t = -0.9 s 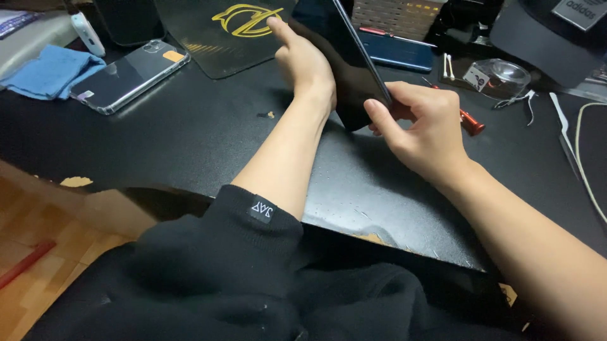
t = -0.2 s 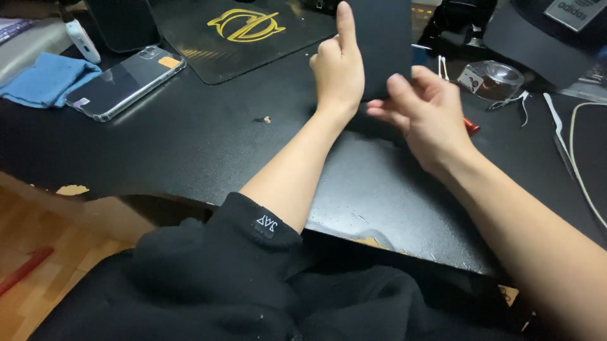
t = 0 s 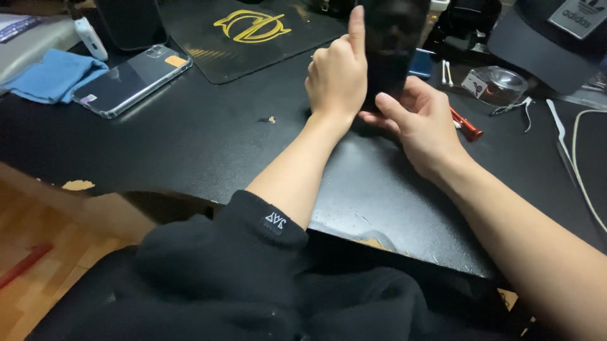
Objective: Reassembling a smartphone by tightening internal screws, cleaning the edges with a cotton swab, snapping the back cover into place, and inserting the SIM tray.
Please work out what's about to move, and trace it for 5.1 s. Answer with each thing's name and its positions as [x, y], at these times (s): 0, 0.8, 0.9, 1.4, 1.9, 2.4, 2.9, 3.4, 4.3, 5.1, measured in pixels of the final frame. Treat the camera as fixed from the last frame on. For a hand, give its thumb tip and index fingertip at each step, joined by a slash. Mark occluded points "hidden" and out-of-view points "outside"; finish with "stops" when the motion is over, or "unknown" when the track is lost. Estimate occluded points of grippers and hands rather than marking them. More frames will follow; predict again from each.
dark purple-gray smartphone: [391, 43] [440, 48] [443, 49] [454, 39] [422, 46] [408, 53] [389, 62] [375, 76] [382, 83] [385, 102]
left hand: [358, 20]/[364, 60] [446, 59]/[442, 37] [450, 61]/[445, 38] [449, 62]/[446, 34] [410, 20]/outside [397, 15]/outside [354, 12]/outside [356, 26]/[378, 37] [396, 42]/[386, 74] [409, 59]/[387, 68]
right hand: [377, 98]/[375, 88] [433, 61]/[404, 71] [433, 62]/[412, 74] [445, 58]/[422, 54] [435, 55]/[438, 35] [422, 64]/[424, 46] [406, 77]/[402, 71] [457, 46]/[421, 74] [439, 70]/[440, 73] [446, 61]/[443, 63]

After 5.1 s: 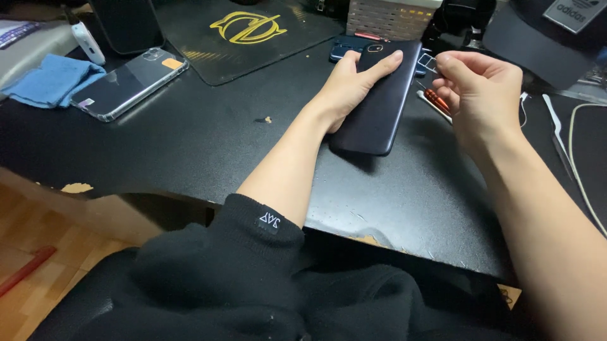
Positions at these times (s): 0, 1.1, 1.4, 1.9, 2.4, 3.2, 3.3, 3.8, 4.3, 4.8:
dark purple-gray smartphone: [379, 99] [377, 113] [380, 110] [378, 106] [359, 102] [371, 102] [371, 102] [372, 105] [381, 108] [365, 74]
small SIM tray: [429, 63] [421, 80] [423, 73] [427, 76] [424, 73] [419, 67] [420, 67] [415, 70] hidden hidden
left hand: [400, 56]/[381, 65] [404, 80]/[376, 71] [404, 74]/[380, 67] [397, 69]/[371, 68] [369, 62]/[346, 64] [387, 60]/[367, 63] [387, 60]/[367, 64] [392, 65]/[368, 67] [404, 65]/[384, 70] [330, 35]/[328, 51]
right hand: [439, 56]/[436, 58] [424, 84]/[423, 83] [426, 67]/[424, 75] [434, 84]/[437, 84] [479, 41]/[484, 48] [432, 66]/[435, 67] [433, 66]/[435, 68] [426, 72]/[423, 65] [422, 70]/[416, 71] [409, 61]/[374, 89]

